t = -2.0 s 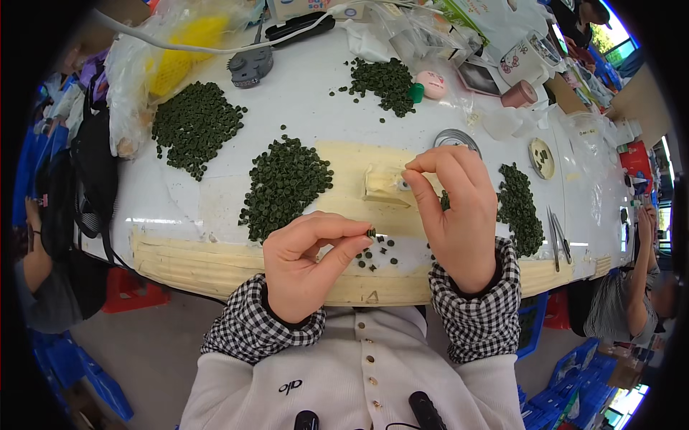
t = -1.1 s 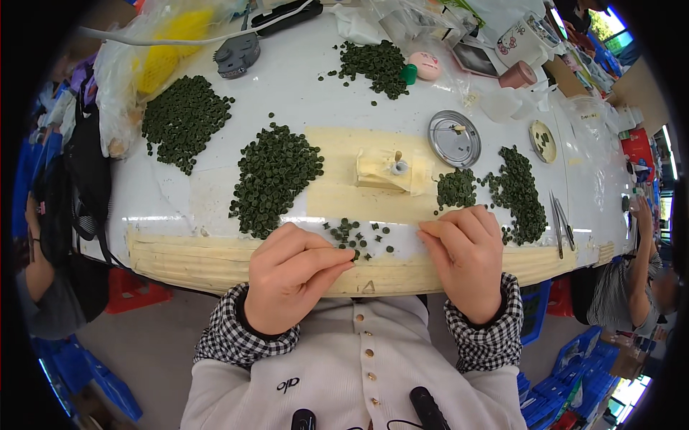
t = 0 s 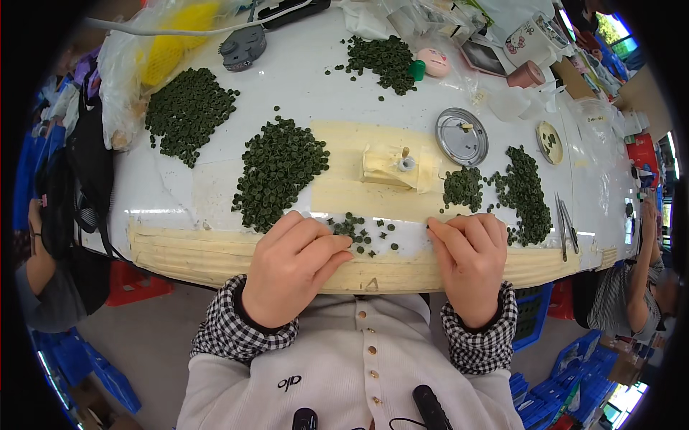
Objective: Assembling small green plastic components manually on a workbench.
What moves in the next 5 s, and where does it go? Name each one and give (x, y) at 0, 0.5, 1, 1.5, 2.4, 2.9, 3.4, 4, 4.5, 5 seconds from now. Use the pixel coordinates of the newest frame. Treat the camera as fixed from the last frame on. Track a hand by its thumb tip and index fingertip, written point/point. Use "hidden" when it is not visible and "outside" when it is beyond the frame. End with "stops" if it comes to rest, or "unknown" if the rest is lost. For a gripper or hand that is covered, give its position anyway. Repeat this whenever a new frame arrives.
small green plastic disc: hidden hidden hidden hidden hidden hidden (427, 223) (411, 226) (396, 237) (387, 239)
left hand: (342, 253)/(345, 243) (283, 215)/(281, 205) (294, 206)/(292, 200) (287, 205)/(287, 199) (309, 207)/(336, 185) (291, 206)/(329, 202) (319, 204)/(348, 185) (326, 213)/(348, 190) (345, 237)/(360, 218) (363, 253)/(369, 230)
right hand: (438, 236)/(440, 223) (441, 241)/(438, 224) (431, 242)/(432, 231) (432, 247)/(428, 231) (426, 231)/(431, 227) (425, 239)/(427, 231) (432, 222)/(419, 216) (415, 235)/(408, 219) (394, 249)/(397, 233) (387, 248)/(390, 236)

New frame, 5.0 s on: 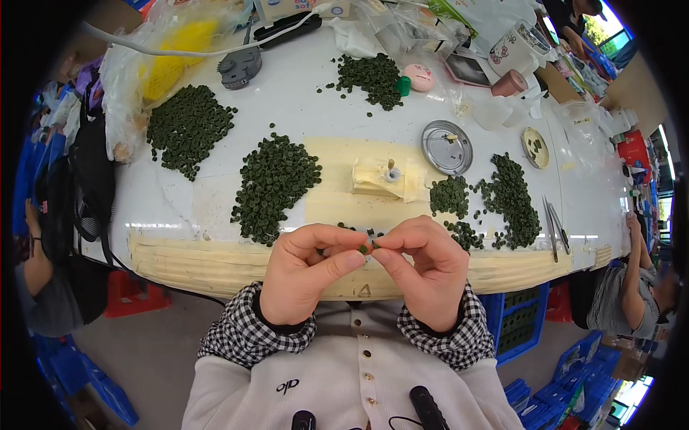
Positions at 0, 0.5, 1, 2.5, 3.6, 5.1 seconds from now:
thin glue applicator needle with tan handle: (391, 166) (391, 166) (391, 166) (391, 166) (424, 168) (391, 167)
small green plastic disc: (376, 246) (366, 244) (360, 246) (361, 247) (357, 224) (360, 225)
small green plastic piece: (363, 249) (359, 247) (357, 246) (359, 247) (355, 224) (359, 225)
left hand: (354, 260)/(359, 238) (356, 257)/(353, 239) (348, 256)/(350, 238) (348, 256)/(352, 240) (350, 236)/(344, 221) (353, 237)/(348, 224)
right hand: (376, 255)/(379, 243) (371, 256)/(371, 240) (370, 267)/(364, 244) (371, 268)/(361, 244) (437, 174)/(446, 161) (409, 168)/(412, 153)

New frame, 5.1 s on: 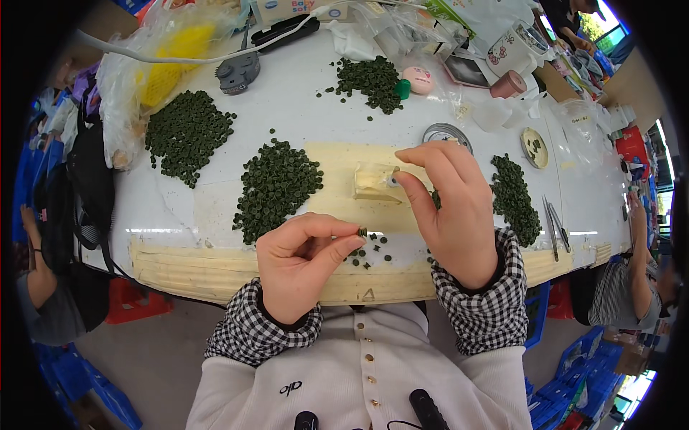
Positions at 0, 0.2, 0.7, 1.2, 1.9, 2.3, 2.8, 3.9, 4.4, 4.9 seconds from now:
small green plastic disc: (363, 231) (359, 229) (363, 232) (337, 234) hidden hidden hidden hidden hidden hidden
small green plastic piece: (362, 231) (358, 229) (361, 233) (336, 234) hidden hidden hidden hidden hidden hidden
left hand: (355, 242)/(350, 230) (352, 241)/(347, 228) (353, 243)/(353, 229) (330, 241)/(328, 235) (278, 210)/(304, 211) (323, 228)/(359, 212) (337, 231)/(354, 231) (352, 260)/(359, 245) (355, 265)/(359, 243) (355, 265)/(363, 253)
right hand: (410, 173)/(413, 159) (407, 232)/(399, 205) (385, 264)/(372, 231) (444, 225)/(447, 217) (434, 235)/(442, 231) (409, 248)/(414, 239) (388, 255)/(386, 239) (387, 254)/(387, 240) (380, 255)/(381, 242) (380, 254)/(375, 246)

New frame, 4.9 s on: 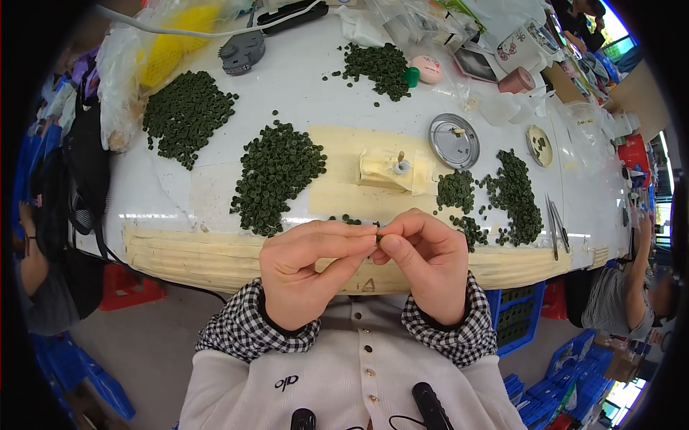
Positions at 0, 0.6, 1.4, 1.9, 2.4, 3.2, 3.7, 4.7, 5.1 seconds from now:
thin glue applicator needle with tan handle: (401, 158) (401, 158) (401, 158) (401, 158) (401, 158) (401, 158) (398, 153) (380, 224) (419, 157)
small green plastic piece: (378, 238) (377, 235) (375, 232) (366, 237) (367, 236) (367, 233) stops
small green plastic disc: (380, 238) (379, 235) (376, 232) (368, 237) (369, 236) (369, 233) stops
left hand: (358, 253)/(367, 241) (357, 249)/(372, 235) (352, 248)/(367, 236) (351, 245)/(346, 193) (354, 243)/(361, 228) (354, 240)/(362, 223) (351, 236)/(355, 219) (356, 238)/(360, 227) (355, 239)/(360, 222)
right hand: (384, 243)/(379, 234) (385, 244)/(384, 233) (395, 252)/(377, 234) (385, 259)/(373, 236) (384, 259)/(374, 234) (384, 254)/(379, 228) (406, 160)/(413, 145) (391, 216)/(394, 206) (429, 151)/(437, 147)

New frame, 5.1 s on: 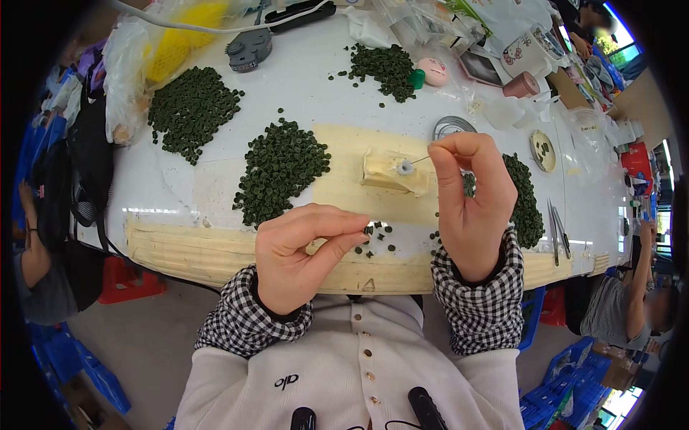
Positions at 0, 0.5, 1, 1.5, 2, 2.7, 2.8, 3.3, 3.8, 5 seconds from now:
small green plastic piece: (367, 230) (363, 225) (371, 231) (342, 242) hidden hidden hidden hidden hidden hidden
small green plastic disc: (368, 230) (365, 225) (373, 231) (344, 242) hidden hidden hidden hidden hidden hidden
small green plastic disc: hidden hidden hidden hidden hidden hidden hidden hidden (389, 241) (371, 247)
left hand: (357, 238)/(363, 220) (352, 235)/(357, 217) (357, 236)/(365, 223) (338, 250)/(329, 242) (288, 215)/(287, 204) (279, 209)/(278, 196) (292, 220)/(292, 203) (350, 241)/(367, 226) (364, 259)/(369, 239) (356, 256)/(364, 240)
right hand: (433, 152)/(442, 149) (403, 247)/(391, 219) (394, 260)/(386, 229) (434, 239)/(439, 232) (433, 240)/(437, 229) (424, 236)/(432, 232) (424, 235)/(431, 232) (390, 248)/(392, 234) (388, 253)/(388, 237) (382, 262)/(372, 245)

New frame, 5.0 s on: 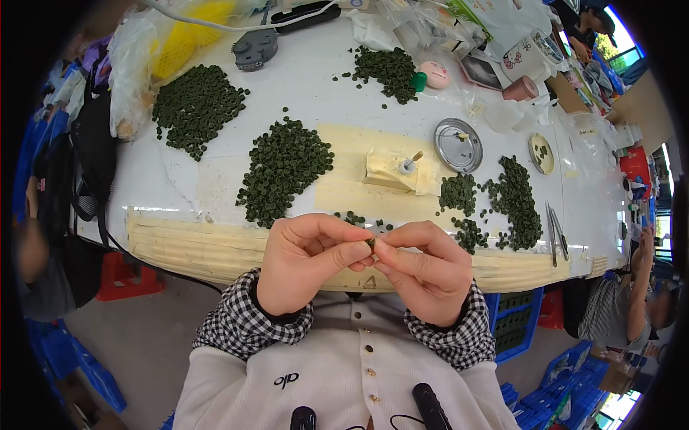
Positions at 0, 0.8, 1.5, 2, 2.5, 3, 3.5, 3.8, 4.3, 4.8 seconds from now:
thin glue applicator needle with tan handle: (416, 158) (416, 158) (416, 158) (416, 158) (430, 179) (393, 211) (391, 209) (422, 157) (407, 199) (391, 210)
small green plastic piece: (370, 244) (371, 241) (372, 243) (371, 218) stops
small green plastic disc: (372, 244) (373, 241) (374, 243) (373, 218) stops
left hand: (357, 252)/(366, 237) (358, 252)/(368, 233) (360, 254)/(370, 235) (360, 234)/(366, 212) (358, 225)/(362, 206) (362, 228)/(367, 211) stops
right hand: (384, 259)/(374, 242) (383, 260)/(375, 241) (386, 258)/(377, 240) (445, 171)/(449, 155) (438, 183)/(449, 170) (398, 206)/(405, 195) (394, 206)/(403, 196) (433, 153)/(444, 149) (412, 192)/(425, 183) (393, 209)/(404, 198)

